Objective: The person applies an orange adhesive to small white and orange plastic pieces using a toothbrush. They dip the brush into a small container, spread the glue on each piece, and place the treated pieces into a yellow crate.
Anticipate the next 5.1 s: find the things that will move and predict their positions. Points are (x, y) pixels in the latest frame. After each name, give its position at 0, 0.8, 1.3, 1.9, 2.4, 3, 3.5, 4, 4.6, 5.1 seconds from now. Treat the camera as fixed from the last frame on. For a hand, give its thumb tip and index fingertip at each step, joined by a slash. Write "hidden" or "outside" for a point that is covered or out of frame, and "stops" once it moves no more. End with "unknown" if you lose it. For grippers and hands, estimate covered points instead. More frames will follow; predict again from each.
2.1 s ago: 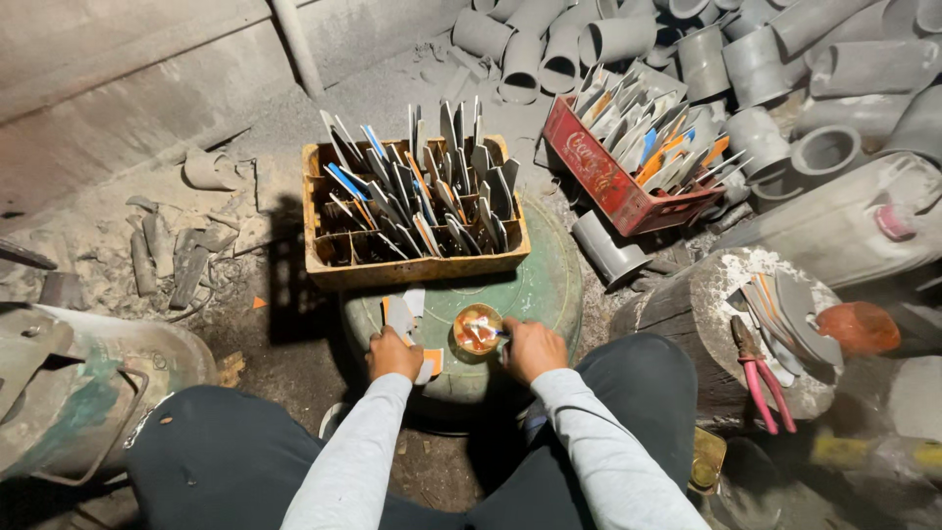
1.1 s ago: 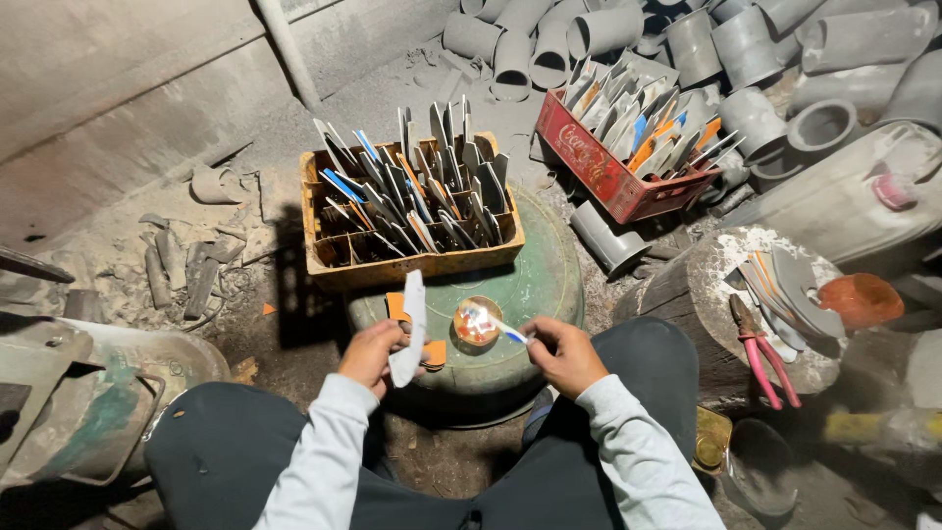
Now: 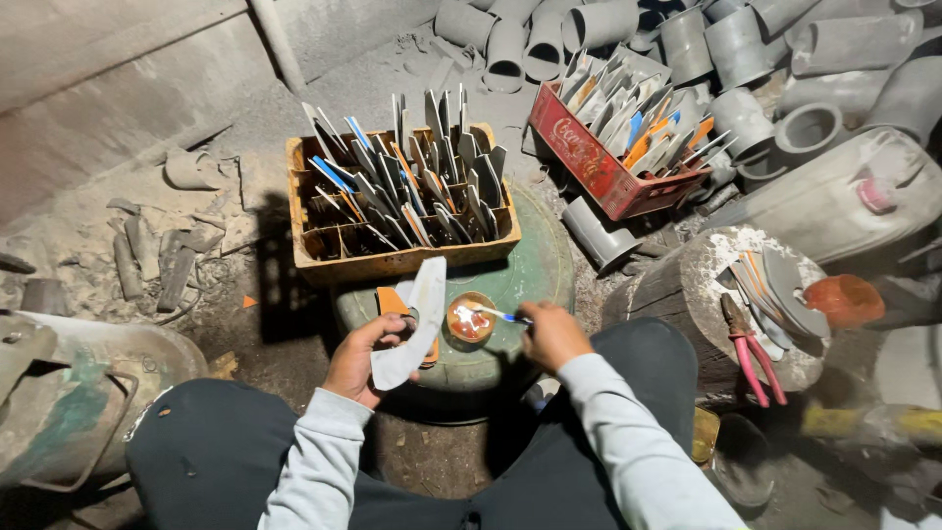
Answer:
white and blue toothbrush: (503, 317) (494, 316) (523, 329) (500, 319) (507, 316) (505, 314) (508, 317) (509, 322) (511, 327) (500, 338)
curved white plastic piece: (422, 327) (411, 323) (423, 326) (437, 324) (443, 328) (443, 326) (459, 328) (475, 330) (477, 332) (462, 327)
small round glue container: (471, 319) (471, 319) (498, 344) (471, 325) (471, 317) (464, 309) stops
left hand: (394, 319)/(412, 321) (374, 309)/(401, 308) (395, 319)/(412, 321) (422, 325)/(432, 323) (428, 327)/(437, 325) (428, 324)/(439, 323) (444, 331)/(454, 325) (468, 332)/(470, 328) (473, 340)/(477, 325) (458, 333)/(461, 319)
right hand: (531, 333)/(521, 314) (512, 330)/(507, 316) (536, 342)/(541, 330) (501, 338)/(511, 323) (487, 338)/(510, 315) (487, 331)/(506, 313) (494, 332)/(509, 318) (509, 345)/(516, 334) (505, 339)/(500, 345) (501, 357)/(494, 366)

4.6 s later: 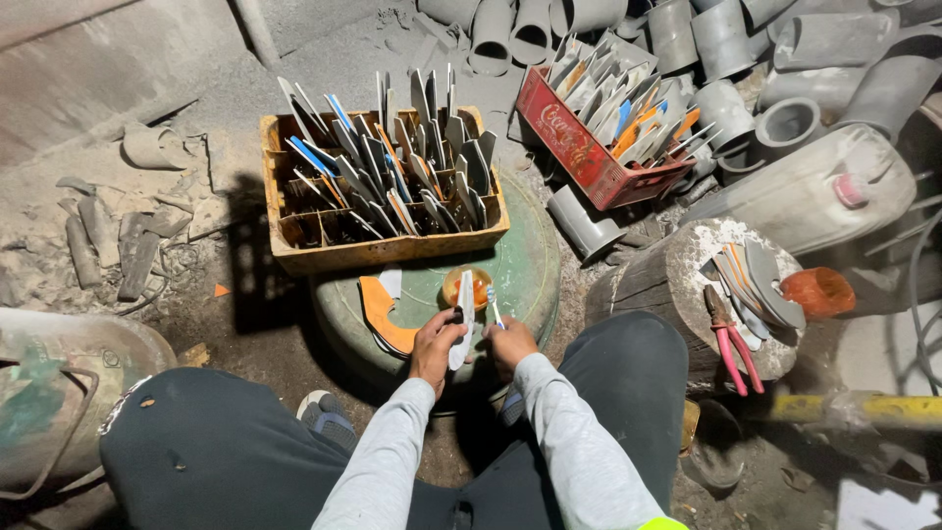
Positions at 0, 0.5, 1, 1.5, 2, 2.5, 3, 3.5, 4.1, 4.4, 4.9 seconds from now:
white and blue toothbrush: (497, 314) (487, 325) (483, 323) (473, 332) (498, 317) (468, 294) (455, 292) stops
curved white plastic piece: (465, 319) (449, 314) (465, 314) (438, 311) (429, 318) (427, 316) (425, 314) (396, 292) (414, 303) (432, 303) (438, 302)
small round glue container: (468, 291) (468, 291) (468, 291) (468, 291) (468, 291) (461, 294) (456, 288) (469, 279) (447, 290) (466, 285) (466, 292)
left hand: (461, 327)/(464, 312) (445, 320)/(448, 306) (456, 318)/(461, 304) (424, 316)/(436, 304) (415, 319)/(425, 306) (413, 315)/(424, 306) (410, 311)/(422, 301) (375, 294)/(390, 278) (399, 303)/(410, 288) (420, 301)/(428, 287) (421, 304)/(425, 288)
right hand: (491, 326)/(486, 332) (487, 344)/(481, 353) (483, 337)/(470, 341) (472, 343)/(468, 354) (483, 324)/(488, 327) (450, 318)/(464, 290) (451, 313)/(462, 300) (460, 313)/(466, 287) (462, 310)/(466, 288) (461, 306)/(464, 288) (465, 308)/(456, 291)

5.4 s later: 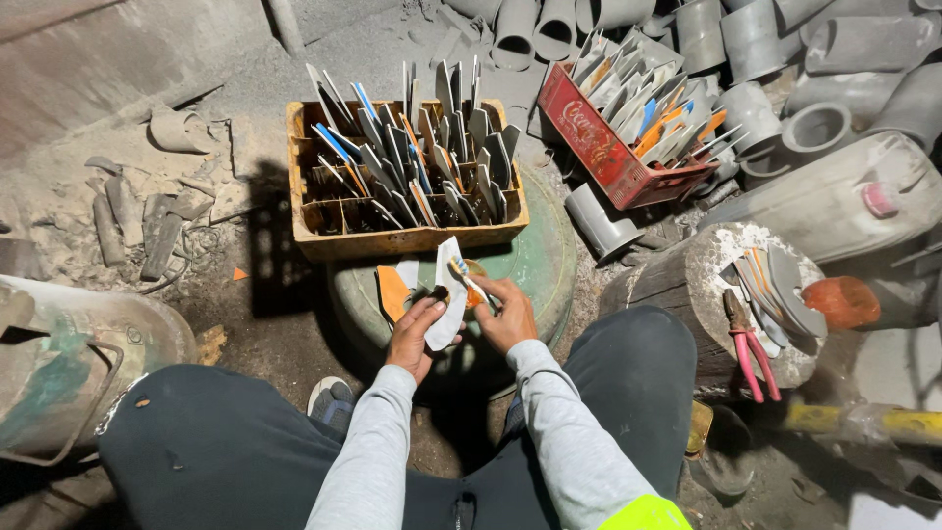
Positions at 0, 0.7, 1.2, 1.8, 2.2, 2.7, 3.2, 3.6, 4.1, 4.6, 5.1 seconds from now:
white and blue toothbrush: (477, 290) (507, 276) (505, 276) (503, 275) (499, 274) (486, 302) (510, 316) (503, 343) (493, 334) (538, 304) (532, 297)
curved white plastic piece: (452, 296) (446, 304) (445, 305) (386, 300) (416, 310) (425, 313) (409, 301) (416, 308) (437, 320) (461, 331) (465, 331)
left hand: (439, 307)/(448, 297) (429, 309)/(441, 303) (422, 310)/(437, 306) (356, 313)/(376, 300) (376, 309)/(399, 308) (384, 309)/(403, 313) (370, 295)/(389, 297) (380, 307)/(394, 309) (402, 322)/(410, 330) (419, 334)/(430, 336) (425, 333)/(435, 339)
right hand: (483, 304)/(473, 276) (496, 284)/(502, 289) (493, 292)/(500, 291) (500, 291)/(505, 285) (507, 296)/(509, 282) (502, 313)/(492, 289) (528, 332)/(528, 318) (524, 347)/(515, 338) (533, 341)/(521, 321) (568, 324)/(556, 305) (555, 332)/(541, 308)

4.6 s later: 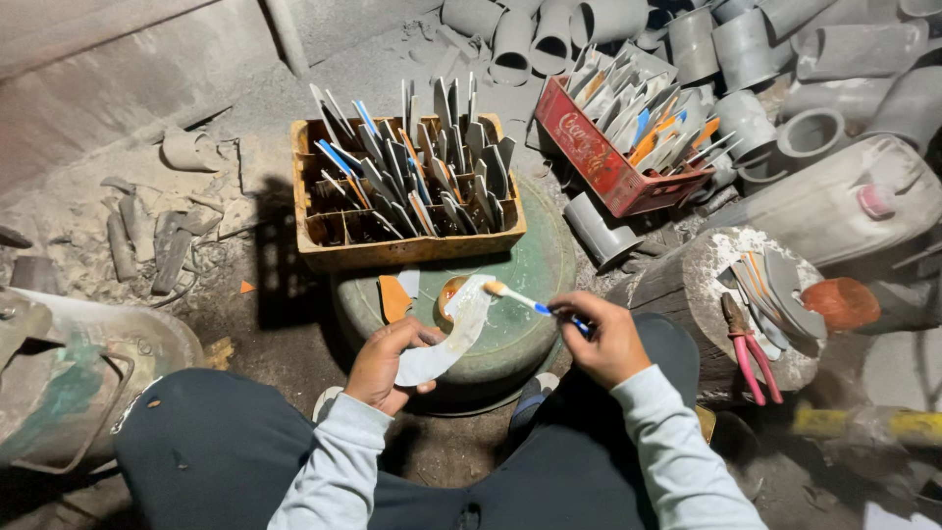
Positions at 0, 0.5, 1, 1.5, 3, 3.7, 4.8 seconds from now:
white and blue toothbrush: (536, 306) (529, 300) (532, 300) (512, 319) (556, 286) (491, 303) (507, 331)
curved white plastic piece: (461, 334) (465, 334) (470, 334) (465, 329) (468, 324) (422, 324) (425, 310)
left hand: (419, 337)/(430, 339) (426, 337)/(435, 342) (428, 334)/(437, 343) (423, 329)/(430, 338) (468, 364)/(468, 315) (421, 342)/(419, 323) (424, 338)/(417, 318)
right hand: (565, 326)/(553, 306) (552, 334)/(538, 310) (558, 319)/(549, 299) (550, 336)/(533, 311) (541, 327)/(529, 334) (516, 319)/(509, 300) (534, 344)/(528, 330)

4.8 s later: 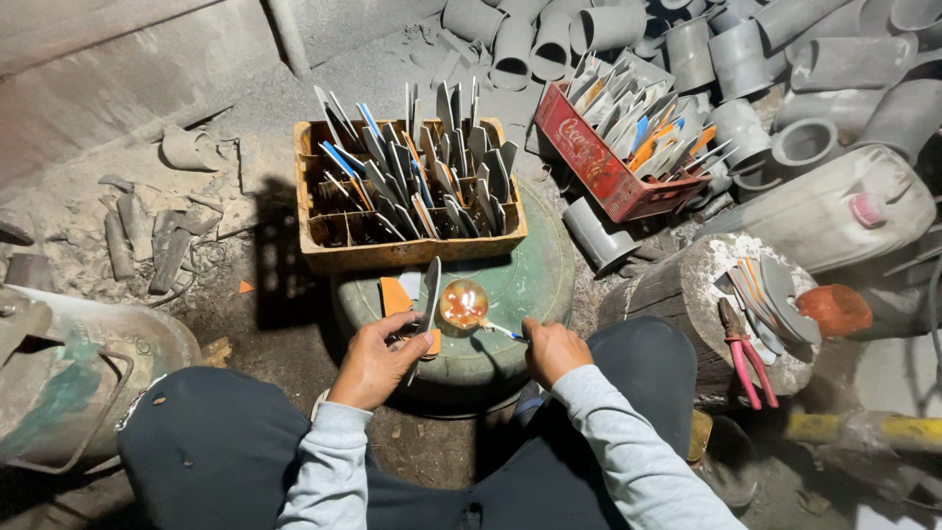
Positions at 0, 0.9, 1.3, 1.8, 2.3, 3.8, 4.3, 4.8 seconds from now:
white and blue toothbrush: (509, 334) (497, 309) (504, 307) (517, 303) (540, 268) (519, 270) (501, 286) (483, 307)
curved white plastic piece: (428, 312) (453, 311) (452, 309) (451, 307) (461, 314) hidden hidden (330, 237)
left hand: (428, 340)/(420, 320) (437, 323)/(469, 318) (439, 326)/(467, 315) (437, 326)/(468, 314) (448, 336)/(475, 321) (349, 229)/(338, 199) (332, 232)/(335, 233) (411, 322)/(382, 312)
right hand: (536, 347)/(530, 333) (529, 318)/(527, 304) (526, 323)/(526, 306) (540, 321)/(542, 306) (552, 294)/(549, 278) (539, 283)/(534, 279) (522, 299)/(517, 293) (500, 316)/(491, 299)

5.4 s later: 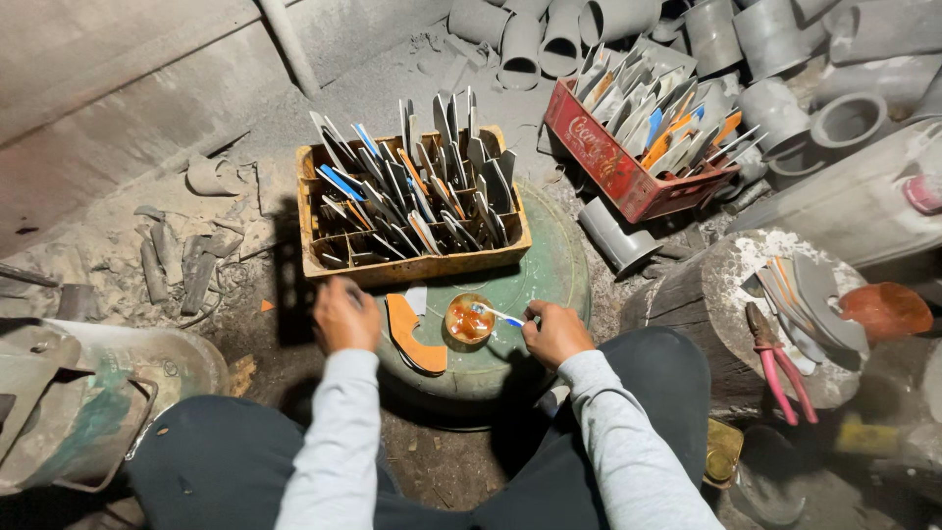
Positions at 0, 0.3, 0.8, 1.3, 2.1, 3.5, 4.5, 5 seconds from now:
white and blue toothbrush: (506, 318) (503, 318) (499, 319) (497, 318) (489, 317) (480, 317) (474, 319) (469, 324)
left hand: (362, 297)/(355, 291) (371, 275)/(356, 257) (385, 268)/(362, 257) (385, 269)/(363, 262) (326, 229)/(314, 227) (319, 210)/(315, 212) (336, 227)/(314, 206) (358, 227)/(345, 200)
right hand: (529, 324)/(527, 320) (526, 324)/(523, 318) (523, 326)/(520, 321) (522, 324)/(518, 319) (514, 324)/(511, 318) (504, 323)/(500, 317) (500, 323)/(496, 318) (493, 325)/(490, 317)

